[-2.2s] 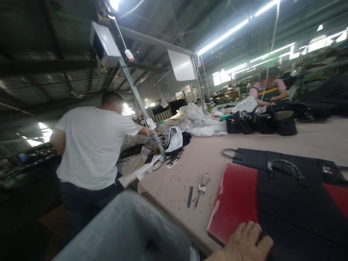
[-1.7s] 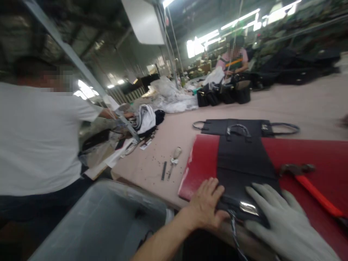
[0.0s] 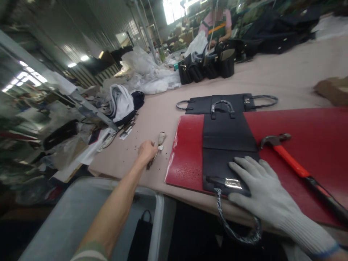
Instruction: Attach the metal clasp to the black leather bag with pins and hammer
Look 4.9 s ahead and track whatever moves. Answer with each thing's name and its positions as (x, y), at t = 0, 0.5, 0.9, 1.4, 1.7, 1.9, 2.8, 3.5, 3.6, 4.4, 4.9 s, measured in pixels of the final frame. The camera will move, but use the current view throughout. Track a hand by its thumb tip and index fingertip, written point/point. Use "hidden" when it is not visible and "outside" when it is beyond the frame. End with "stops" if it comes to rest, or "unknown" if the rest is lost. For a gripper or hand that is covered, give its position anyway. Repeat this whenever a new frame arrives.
punch tool wrapped in white tape: (162, 139) (170, 144) (180, 150) (191, 165) (196, 171) (196, 173) (199, 183) (195, 177) (195, 179) (198, 173) hidden
right hand: (232, 189)/(229, 164) (231, 192)/(229, 165) (232, 197)/(229, 165) (234, 197)/(229, 164) (233, 198)/(230, 165) (233, 198)/(230, 165) (233, 197)/(230, 166) (233, 197)/(230, 166) (233, 197)/(229, 165) (235, 197)/(229, 166) (241, 194)/(239, 172)

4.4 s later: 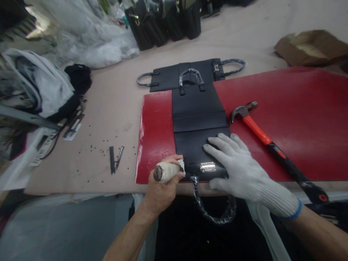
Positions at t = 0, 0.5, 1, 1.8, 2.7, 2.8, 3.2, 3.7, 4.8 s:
claw hammer with orange and black handle: (266, 141) (266, 141) (281, 146) (279, 184) (288, 175) (283, 173) (268, 163) (257, 171) hidden
punch tool wrapped in white tape: (168, 171) hidden hidden (180, 159) (171, 163) (168, 164) (175, 162) (178, 162) (183, 156)
right hand: (211, 177)/(204, 147) (217, 175)/(215, 152) (281, 154)/(282, 150) (288, 199)/(297, 216) (298, 202)/(302, 220) (288, 193)/(294, 212) (270, 175)/(277, 194) (270, 192)/(275, 203) unknown

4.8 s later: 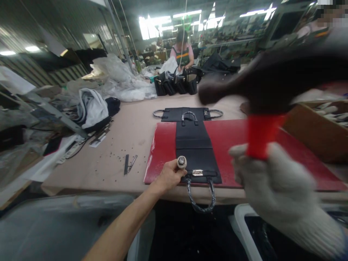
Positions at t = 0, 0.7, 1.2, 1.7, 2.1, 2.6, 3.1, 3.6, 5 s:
claw hammer with orange and black handle: (262, 130) (243, 162) (247, 168) (247, 168) (247, 168) (247, 168) (247, 168) (247, 168) (260, 160)
punch tool wrapped in white tape: (182, 163) (181, 165) (176, 167) (187, 162) (208, 164) (214, 168) (213, 168) (212, 170) (216, 165)
left hand: (186, 173)/(185, 171) (185, 173)/(185, 168) (181, 173)/(179, 170) (191, 171)/(186, 167) (211, 173)/(207, 168) (216, 176)/(212, 170) (215, 175)/(211, 171) (212, 176)/(211, 171) (217, 175)/(217, 173)
right hand: (231, 161)/(229, 164) (246, 166)/(246, 163) (215, 179)/(210, 166) (216, 181)/(211, 166) (219, 182)/(221, 170) (219, 182)/(220, 172) (220, 182)/(220, 171) (219, 182)/(221, 172) (265, 167)/(257, 169)

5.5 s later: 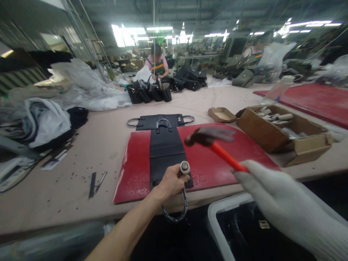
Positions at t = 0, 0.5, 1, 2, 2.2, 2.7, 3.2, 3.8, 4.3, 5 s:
claw hammer with orange and black handle: (231, 161) (233, 164) (214, 163) (211, 165) stops
punch tool wrapped in white tape: (185, 168) (185, 167) (185, 169) (110, 148) (115, 150) (112, 154) stops
left hand: (187, 177)/(186, 176) (188, 178)/(187, 176) (188, 177)/(187, 176) (115, 156)/(113, 160) (115, 152)/(112, 159) (160, 183)/(161, 182) (163, 182)/(163, 182) (152, 185)/(160, 186) (153, 188)/(158, 192) (154, 192)/(162, 187)
right hand: (238, 174)/(239, 180) (228, 181)/(232, 187) (213, 168)/(213, 164) (187, 178)/(185, 166) (187, 178)/(185, 166) (185, 179)/(179, 174) (183, 180)/(178, 178) (186, 180)/(179, 179) (176, 179)/(173, 181) (183, 186)/(177, 171)

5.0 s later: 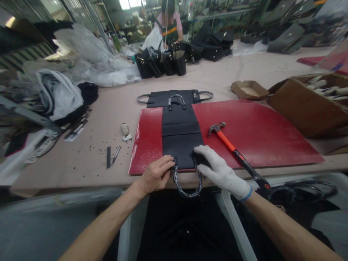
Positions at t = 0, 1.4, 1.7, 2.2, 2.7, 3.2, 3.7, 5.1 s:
flat dark metal pronged chisel: (108, 157) (108, 156) (103, 148) (127, 148) (139, 153) (140, 149) (171, 151) (179, 152)
left hand: (169, 170)/(176, 165) (115, 153)/(110, 155) (106, 145)/(105, 147) (131, 148)/(123, 146) (144, 152)/(139, 149) (148, 150)/(142, 147) (177, 154)/(175, 152) (182, 156)/(184, 155)

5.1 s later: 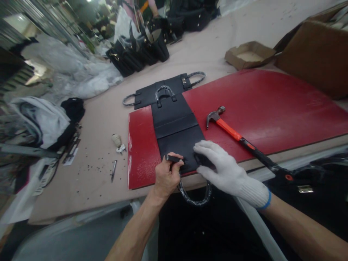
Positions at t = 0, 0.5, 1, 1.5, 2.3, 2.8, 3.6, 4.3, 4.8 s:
claw hammer with orange and black handle: (238, 137) (237, 137) (236, 136) (241, 134) (237, 139) (215, 174) (206, 140) stops
right hand: (202, 163)/(196, 148) (242, 146)/(244, 136) (243, 144)/(244, 136) (244, 141)/(241, 134) (231, 167)/(239, 177) (223, 173)/(234, 178) (202, 147)/(206, 148) stops

